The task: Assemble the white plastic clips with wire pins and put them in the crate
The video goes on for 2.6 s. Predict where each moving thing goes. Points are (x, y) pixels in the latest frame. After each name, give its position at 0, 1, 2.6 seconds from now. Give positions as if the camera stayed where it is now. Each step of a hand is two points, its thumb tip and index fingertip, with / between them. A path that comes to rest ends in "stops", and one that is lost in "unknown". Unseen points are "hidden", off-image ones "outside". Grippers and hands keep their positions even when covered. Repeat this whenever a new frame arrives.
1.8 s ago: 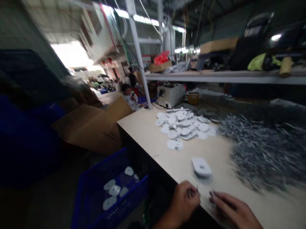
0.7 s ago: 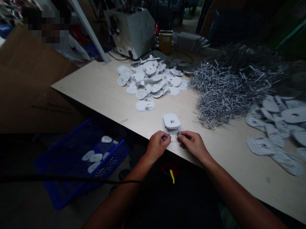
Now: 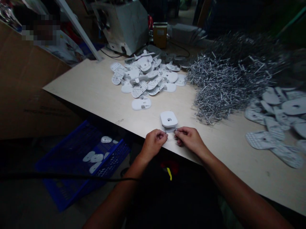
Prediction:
white plastic clip: (169, 120) (169, 120) (174, 130)
left hand: (168, 135)/(166, 137) (168, 132)/(165, 131) (169, 136)/(173, 129)
right hand: (175, 132)/(175, 134) (175, 129)/(177, 128) (184, 136)/(180, 128)

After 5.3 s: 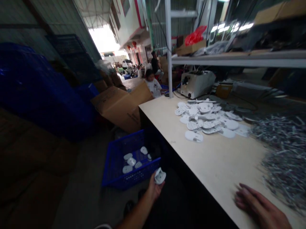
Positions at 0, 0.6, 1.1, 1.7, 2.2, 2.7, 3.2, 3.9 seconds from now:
white plastic clip: (160, 176) (141, 163) (148, 156) hidden hidden hidden hidden hidden
white plastic clip half: hidden hidden hidden hidden (194, 123) (208, 129) (203, 124) (233, 213)
left hand: (156, 174)/(157, 173) (138, 167)/(143, 167) (151, 173)/(154, 176) (176, 143)/(175, 139) (202, 117)/(199, 115) (205, 129)/(204, 128) (198, 125)/(197, 127) (227, 185)/(225, 184)
right hand: (244, 193)/(241, 189) (239, 191)/(240, 188) (238, 191)/(239, 188) (238, 188)/(236, 185) (237, 187)/(231, 185) (235, 185)/(229, 186) (241, 189)/(235, 187) (253, 214)/(240, 206)

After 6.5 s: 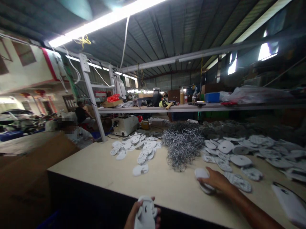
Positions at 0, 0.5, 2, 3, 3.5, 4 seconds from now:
white plastic clip half: (145, 213) (152, 222) (161, 200) (160, 199) (160, 204) (159, 195)
white plastic clip half: (205, 179) (205, 179) (175, 196) (171, 194) (169, 201) (166, 192)
left hand: (144, 199)/(154, 198) (151, 205)/(160, 202) (161, 187)/(163, 181) (163, 193)/(162, 180) (157, 190)/(164, 183) (156, 185)/(160, 177)
right hand: (201, 177)/(205, 167) (216, 187)/(198, 172) (175, 203)/(172, 188) (167, 212)/(171, 183) (167, 227)/(169, 186) (164, 215)/(166, 180)

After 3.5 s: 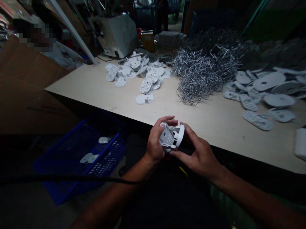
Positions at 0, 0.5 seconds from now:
white plastic clip half: (166, 137) (165, 129)
white plastic clip half: (178, 136) (175, 128)
left hand: (163, 124)/(172, 118) (163, 120)/(168, 110)
right hand: (172, 154)/(180, 122) (170, 146)/(177, 115)

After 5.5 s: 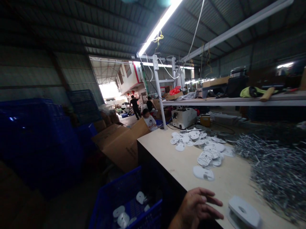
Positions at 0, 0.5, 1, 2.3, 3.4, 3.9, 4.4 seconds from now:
metal wire pin: hidden hidden hidden hidden outside (293, 176) (288, 177)
left hand: (206, 203)/(213, 197) (203, 189)/(207, 189) (197, 168)/(198, 166) (197, 175)/(201, 175) stops

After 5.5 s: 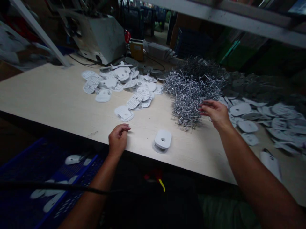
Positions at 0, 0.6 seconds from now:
metal wire pin: (200, 107) (198, 126)
right hand: (201, 107)/(203, 102) (198, 126)/(199, 124)

